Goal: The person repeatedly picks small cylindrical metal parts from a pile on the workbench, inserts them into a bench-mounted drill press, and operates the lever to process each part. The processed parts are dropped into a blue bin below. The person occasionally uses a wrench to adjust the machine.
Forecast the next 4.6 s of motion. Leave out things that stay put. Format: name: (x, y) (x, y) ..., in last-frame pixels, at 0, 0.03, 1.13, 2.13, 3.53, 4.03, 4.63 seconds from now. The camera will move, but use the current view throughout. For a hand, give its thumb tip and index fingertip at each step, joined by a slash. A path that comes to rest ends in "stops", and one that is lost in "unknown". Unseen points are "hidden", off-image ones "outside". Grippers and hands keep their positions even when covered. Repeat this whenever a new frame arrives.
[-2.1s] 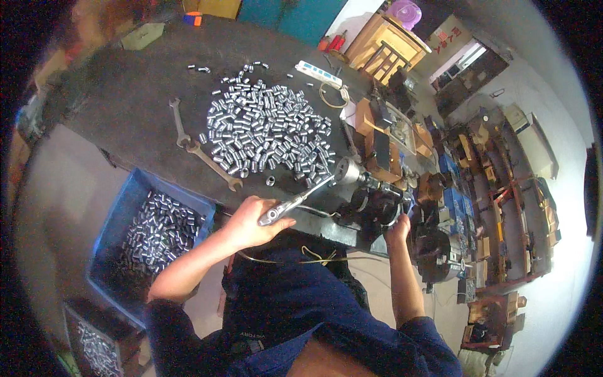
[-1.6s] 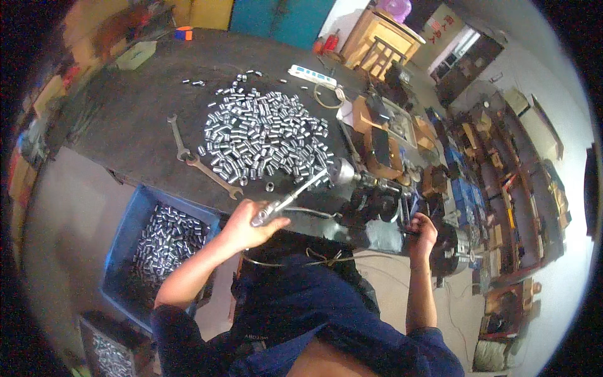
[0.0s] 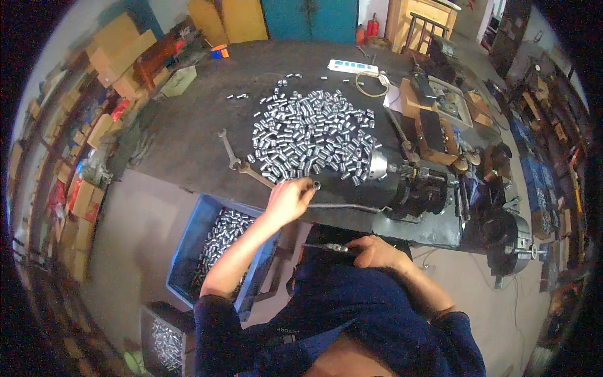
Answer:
machine hand crank: (458, 200) (458, 200) (461, 183) (456, 194) (464, 203) (458, 208) (465, 185)
small cylindrical metal part: (316, 186) (315, 185) (363, 163) (368, 164) (365, 160) stops
left hand: (313, 195)/(310, 188) (316, 189)/(311, 181) (363, 163)/(364, 161) (367, 163)/(369, 159) (363, 157)/(358, 164) (361, 157)/(354, 169) (362, 158)/(355, 170)
right hand: (360, 259)/(353, 244) (361, 260)/(352, 245) (467, 176)/(460, 168) (456, 195)/(452, 192) (483, 193)/(476, 196) (475, 205)/(467, 208) (486, 171)/(481, 170)

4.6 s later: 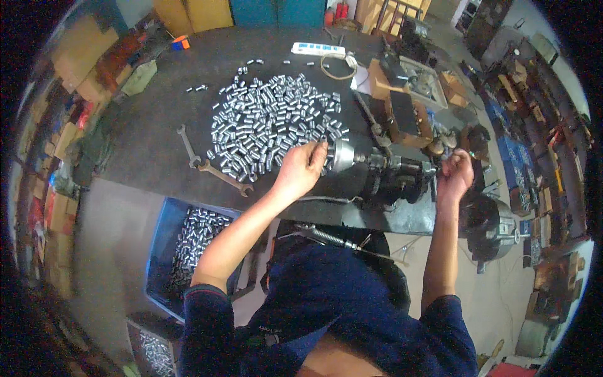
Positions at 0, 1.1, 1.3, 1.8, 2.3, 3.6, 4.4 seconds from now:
machine hand crank: (442, 169) (428, 182) (427, 177) (429, 179) (443, 184) (432, 189) (441, 185)
small cylindrical metal part: hidden hidden (313, 160) (327, 155) (332, 155) stops
left hand: (325, 147)/(318, 160) (254, 195)/(251, 187) (307, 174)/(309, 165) (321, 157)/(324, 153) (329, 156)/(333, 148) (331, 142)/(320, 158) (331, 142)/(321, 160)
right hand: (464, 154)/(458, 152) (434, 179)/(428, 181) (432, 170)/(427, 170) (434, 180)/(429, 180) (462, 179)/(454, 182) (447, 187)/(440, 192) (461, 180)/(454, 190)

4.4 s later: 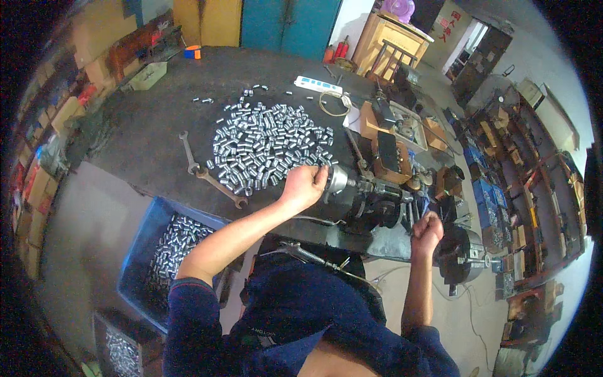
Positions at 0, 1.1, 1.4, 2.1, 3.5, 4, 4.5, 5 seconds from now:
metal air blow gun: (298, 250) (298, 250) (298, 250) (296, 249) (324, 258) (324, 257) (298, 257) (306, 252)
machine hand crank: (417, 217) (419, 218) (404, 211) (409, 217) stops
small cylindrical metal part: (326, 176) (323, 177) (322, 175) (267, 239) (263, 254) (259, 253) (279, 214) (316, 179)
left hand: (327, 169)/(315, 184) (322, 169)/(315, 184) (322, 168)/(314, 185) (261, 236)/(269, 230) (260, 251)/(265, 250) (257, 252)/(259, 252) (275, 214)/(281, 210) (314, 179)/(315, 177)
right hand: (435, 213)/(429, 221) (442, 217)/(432, 221) (409, 205)/(404, 204) (345, 276)/(339, 259) (335, 272)/(333, 269) (335, 271)/(337, 265) (312, 272)/(302, 257) (398, 251)/(391, 245)

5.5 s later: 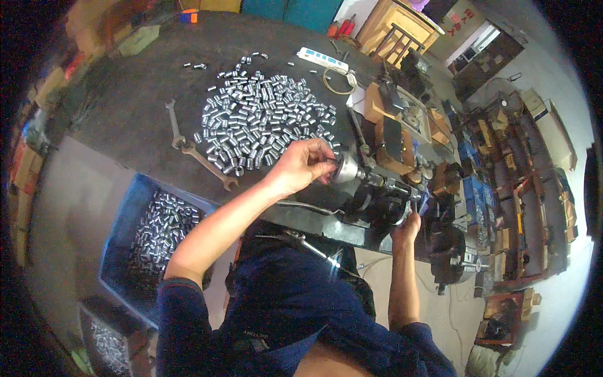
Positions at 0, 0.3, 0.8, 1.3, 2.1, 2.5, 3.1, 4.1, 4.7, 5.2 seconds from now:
machine hand crank: (411, 208) (410, 213) (416, 214) (412, 190) (406, 210) (425, 195) (413, 188) (404, 208) (409, 206) (409, 209)
small cylindrical metal part: hidden hidden hidden hidden hidden hidden hidden (310, 170) (333, 163) (331, 162)
left hand: (333, 164)/(333, 161) (334, 161)/(333, 164) (336, 163)/(334, 163) (333, 154)/(317, 166) (332, 153)/(316, 167) (326, 153)/(313, 168) (269, 156)/(264, 174) (311, 180)/(306, 175) (328, 163)/(331, 158) (332, 159)/(331, 164)
right hand: (414, 208)/(408, 207) (420, 219)/(414, 218) (435, 217)/(428, 222) (422, 172)/(414, 172) (411, 210)/(407, 212) (444, 184)/(438, 185) (426, 172)/(419, 173) (409, 204)/(404, 206) (411, 207)/(407, 208) (413, 211)/(409, 212)

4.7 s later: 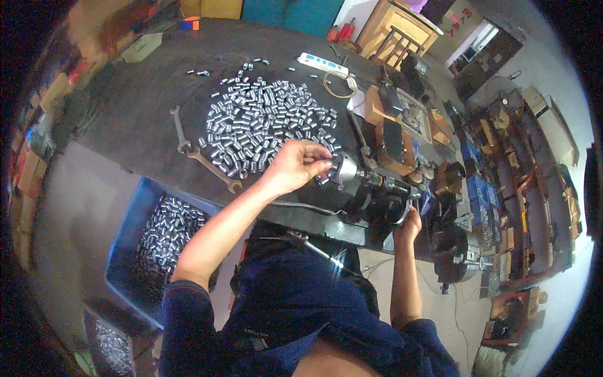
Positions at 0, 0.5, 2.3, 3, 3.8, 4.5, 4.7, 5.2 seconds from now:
machine hand crank: (410, 205) (410, 209) (418, 190) (422, 208) (406, 196) (399, 215) (399, 219) (400, 191)
left hand: (328, 164)/(330, 159) (332, 160)/(331, 165) (327, 157)/(312, 173) (335, 157)/(321, 169) (330, 155)/(312, 167) (329, 155)/(319, 167) (323, 151)/(315, 176) (325, 150)/(319, 172)
right hand: (412, 206)/(408, 208) (414, 211)/(410, 211) (438, 171)/(431, 177) (445, 204)/(437, 211) (412, 182)/(406, 184) (406, 209)/(402, 210) (409, 216)/(406, 216) (407, 182)/(402, 182)

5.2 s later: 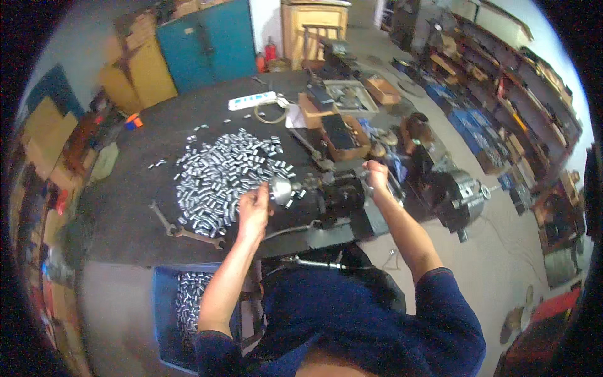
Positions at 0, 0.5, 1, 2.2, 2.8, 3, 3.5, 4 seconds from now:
machine hand crank: (367, 173) (385, 194) (374, 190) (380, 183) (384, 182) (382, 182) (387, 170) (381, 183)
small cylindrical metal part: hidden hidden hidden (283, 201) (276, 189) stops
left hand: (265, 183)/(272, 202) (257, 191)/(264, 210) (199, 301)/(196, 306) (280, 221)/(280, 215) (274, 192)/(275, 189) (276, 192)/(276, 187) (273, 188)/(275, 197) (274, 186)/(272, 196)
right hand: (369, 162)/(365, 164) (405, 187)/(398, 195) (381, 185)/(377, 185) (384, 183)/(381, 185) (387, 185)/(380, 182) (387, 185)/(383, 186) (401, 149)/(397, 158) (384, 181)/(381, 185)

